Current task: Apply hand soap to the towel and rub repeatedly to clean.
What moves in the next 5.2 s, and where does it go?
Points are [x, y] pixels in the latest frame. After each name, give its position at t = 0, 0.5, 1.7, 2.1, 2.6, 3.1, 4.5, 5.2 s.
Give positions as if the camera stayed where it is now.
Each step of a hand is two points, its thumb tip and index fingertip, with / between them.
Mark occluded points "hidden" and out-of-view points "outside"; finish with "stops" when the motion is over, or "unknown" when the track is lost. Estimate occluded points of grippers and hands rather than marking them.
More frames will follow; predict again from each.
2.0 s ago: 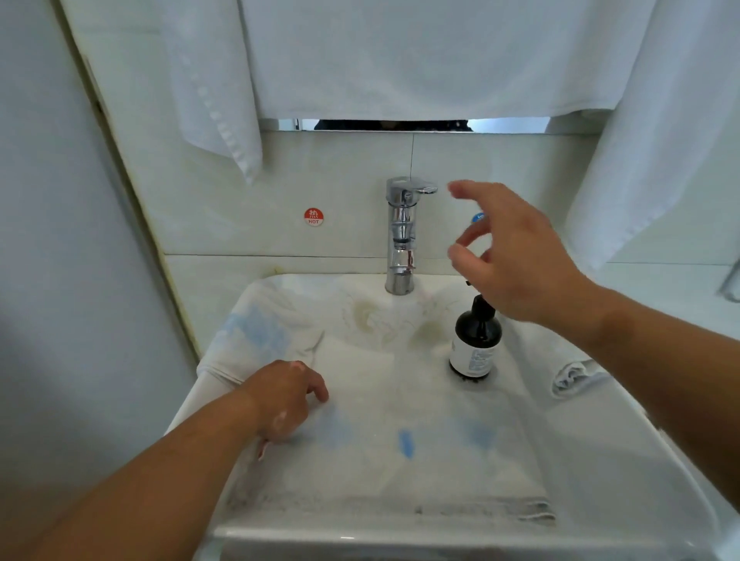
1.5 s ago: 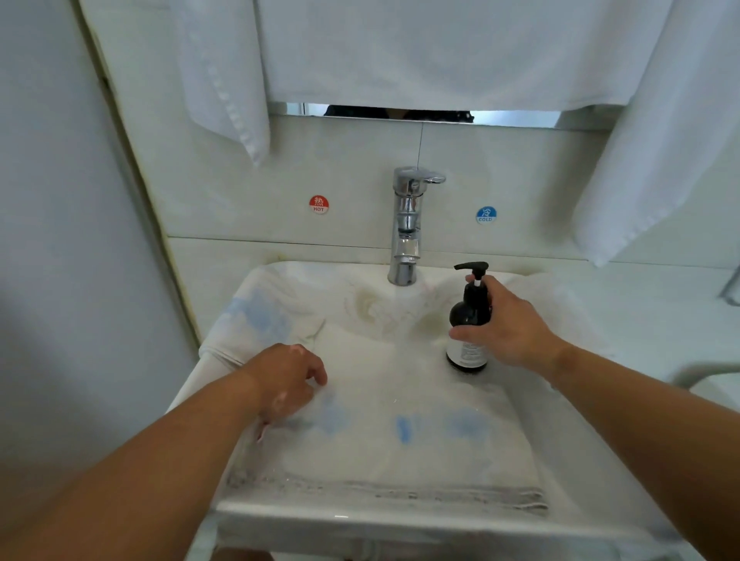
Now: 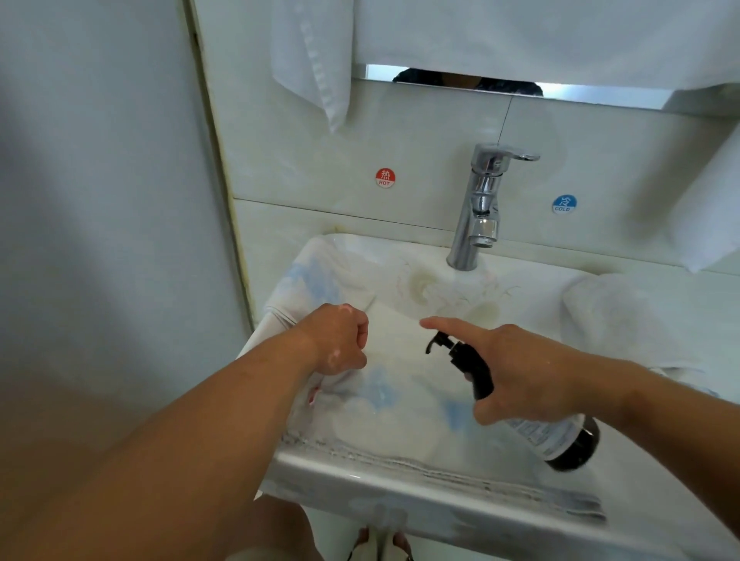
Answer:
dark soap pump bottle with white label: [526, 411] [590, 436] [608, 447] [652, 467] [625, 411] [534, 310] [556, 307] [556, 307]
white towel with blue stains and red tag: [430, 411] [430, 411] [430, 411] [430, 411] [430, 411] [430, 411] [471, 386] [451, 340]
left hand: [358, 353]/[361, 347] [361, 355]/[361, 352] [364, 357]/[360, 355] [364, 357]/[361, 355] [365, 355]/[362, 355] [362, 354]/[359, 355] [413, 374]/[395, 370] [417, 242]/[428, 236]
right hand: [470, 408]/[420, 313] [534, 434]/[474, 341] [554, 442]/[529, 324] [590, 459]/[523, 359] [567, 414]/[541, 288] [499, 310]/[532, 255] [474, 289]/[460, 304] [509, 267]/[492, 266]

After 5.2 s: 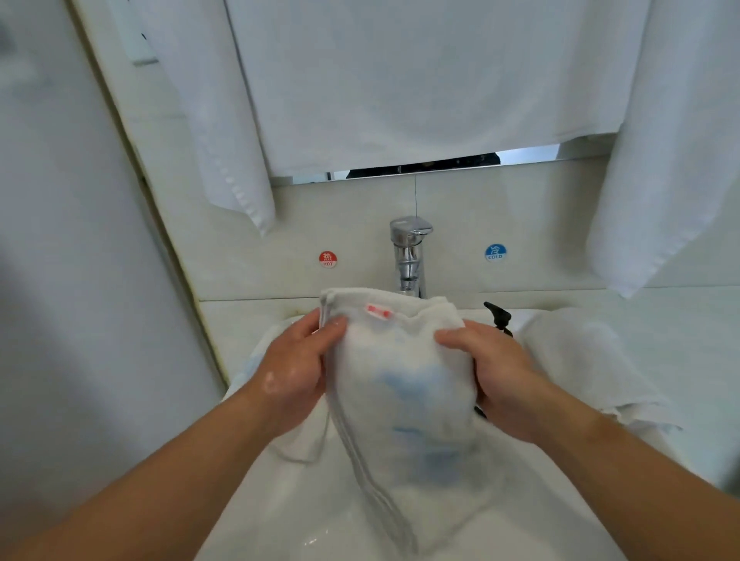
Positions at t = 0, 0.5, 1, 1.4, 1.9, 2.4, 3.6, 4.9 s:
white towel with blue stains and red tag: [407, 411] [416, 419] [413, 420] [404, 429] [428, 428] [422, 430] [399, 425] [433, 412]
left hand: [345, 324]/[358, 315] [387, 333]/[394, 349] [395, 332]/[396, 346] [386, 343]/[395, 361] [399, 350]/[406, 365] [400, 346]/[402, 352] [386, 350]/[390, 362] [412, 346]/[420, 355]
right hand: [436, 331]/[419, 333] [410, 341]/[412, 351] [413, 343]/[411, 362] [399, 361]/[399, 375] [416, 343]/[419, 365] [413, 359]/[407, 379] [394, 362]/[395, 378] [435, 334]/[429, 342]

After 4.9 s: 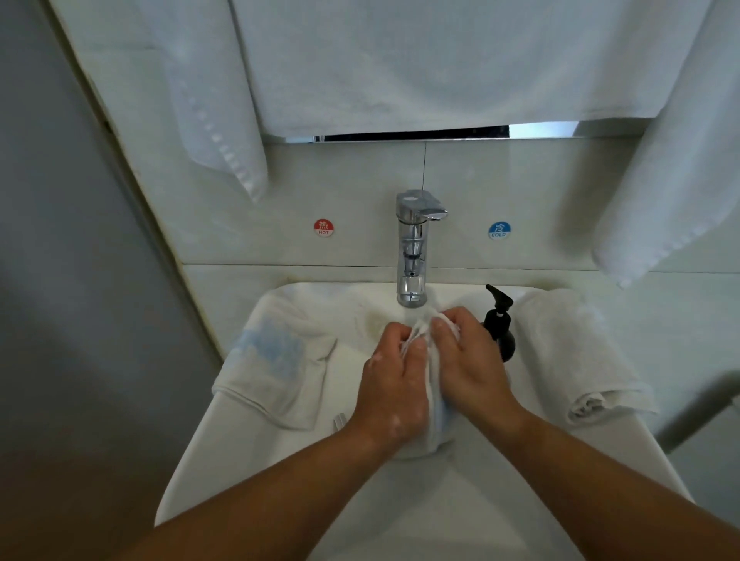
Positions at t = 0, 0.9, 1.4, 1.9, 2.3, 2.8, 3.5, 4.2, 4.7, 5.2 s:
white towel with blue stains and red tag: [430, 391] [413, 402] [424, 403] [405, 398] [410, 405] [434, 397] [438, 398] [433, 398] [414, 396] [430, 397]
left hand: [415, 331]/[421, 339] [384, 326]/[387, 337] [408, 331]/[414, 342] [382, 313]/[389, 324] [384, 320]/[390, 327] [416, 319]/[423, 330] [421, 322]/[428, 333] [425, 321]/[430, 336] [384, 307]/[390, 319] [411, 329]/[418, 342]
right hand: [436, 317]/[431, 325] [406, 336]/[406, 347] [426, 325]/[421, 334] [407, 342]/[405, 356] [408, 336]/[404, 346] [438, 322]/[431, 334] [432, 329]/[426, 341] [436, 325]/[430, 337] [416, 333]/[411, 348] [430, 319]/[424, 331]

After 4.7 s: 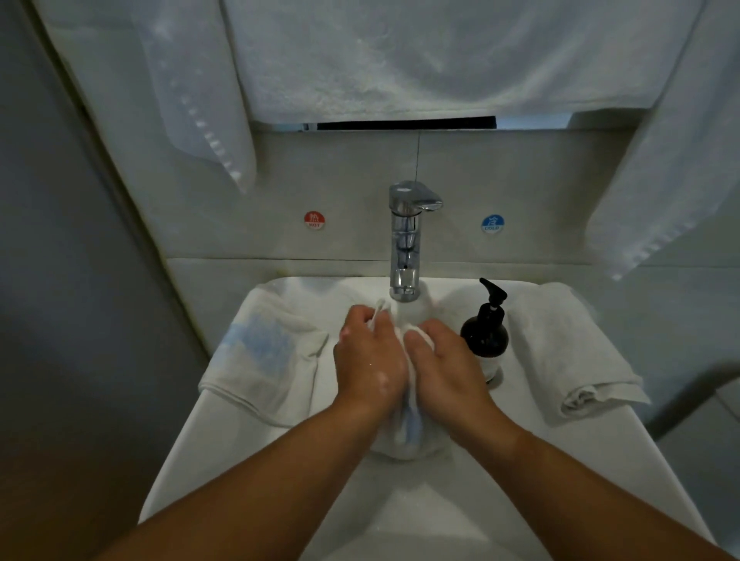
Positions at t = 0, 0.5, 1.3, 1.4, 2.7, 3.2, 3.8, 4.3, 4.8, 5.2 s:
white towel with blue stains and red tag: [408, 391] [424, 392] [394, 381] [411, 384] [397, 398] [401, 406] [403, 414] [393, 410] [406, 404] [413, 407]
left hand: [377, 301]/[384, 313] [405, 322]/[412, 336] [352, 320]/[347, 334] [393, 331]/[380, 335] [378, 336]/[379, 339] [392, 351]/[398, 354] [385, 338]/[393, 337] [367, 331]/[375, 332] [386, 335]/[395, 338] [394, 340]/[404, 343]
right hand: [410, 327]/[404, 342] [424, 313]/[418, 325] [416, 317]/[410, 329] [420, 317]/[418, 324] [391, 342]/[391, 349] [409, 334]/[410, 343] [404, 372]/[405, 383] [394, 361]/[393, 376] [401, 328]/[399, 341] [411, 321]/[410, 333]

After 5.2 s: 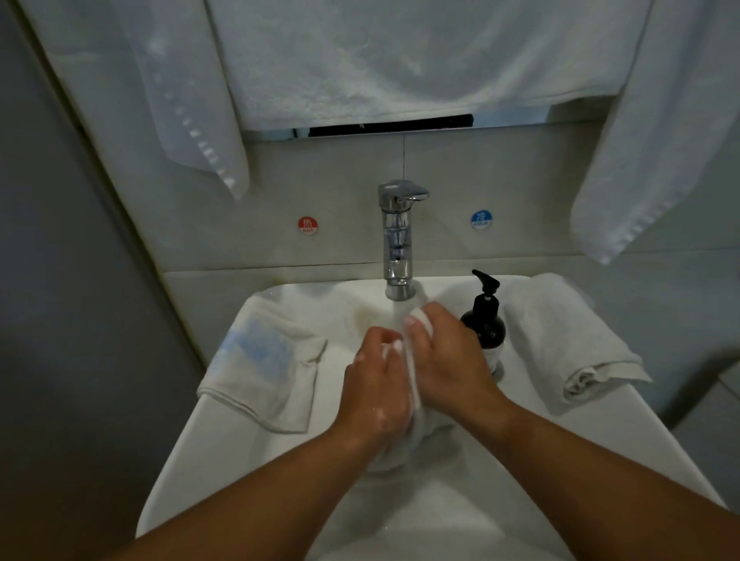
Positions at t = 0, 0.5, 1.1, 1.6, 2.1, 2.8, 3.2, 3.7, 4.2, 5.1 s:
white towel with blue stains and red tag: [414, 399] [409, 392] [412, 399] [413, 397] [400, 404] [401, 401] [401, 399] [400, 375] [402, 397] [417, 394]
left hand: [391, 333]/[402, 336] [385, 311]/[392, 306] [391, 339]/[400, 338] [387, 318]/[396, 312] [370, 327]/[377, 328] [366, 311]/[374, 313] [370, 312]/[377, 310] [346, 300]/[354, 300] [376, 316]/[386, 314] [396, 329]/[403, 328]
right hand: [407, 314]/[407, 326] [418, 331]/[416, 348] [410, 316]/[408, 330] [414, 331]/[413, 353] [389, 333]/[397, 357] [395, 334]/[396, 353] [394, 325]/[403, 345] [443, 294]/[445, 319] [400, 324]/[399, 335] [418, 303]/[415, 327]

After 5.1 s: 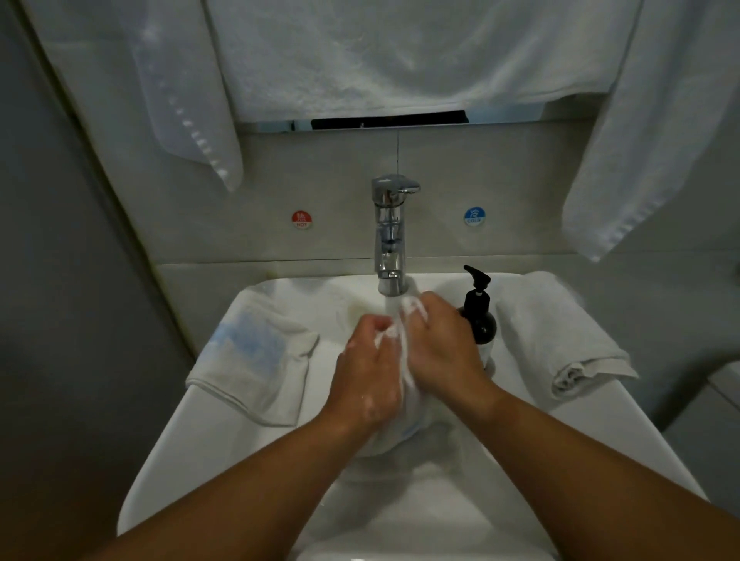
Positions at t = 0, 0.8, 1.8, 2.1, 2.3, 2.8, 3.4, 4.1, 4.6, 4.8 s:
white towel with blue stains and red tag: [406, 387] [409, 389] [390, 393] [394, 397] [401, 396] [402, 397] [394, 403] [394, 403] [401, 397] [393, 401]
left hand: [386, 322]/[393, 322] [386, 317]/[394, 312] [366, 311]/[369, 308] [369, 302]/[371, 299] [390, 318]/[395, 313] [384, 311]/[389, 303] [382, 333]/[390, 333] [378, 321]/[383, 322] [385, 306]/[393, 306] [374, 322]/[381, 324]
right hand: [409, 297]/[405, 321] [415, 297]/[410, 320] [390, 314]/[386, 332] [395, 326]/[393, 347] [413, 303]/[410, 322] [407, 336]/[407, 347] [393, 311]/[392, 332] [396, 307]/[393, 327] [411, 315]/[408, 334] [391, 312]/[393, 338]

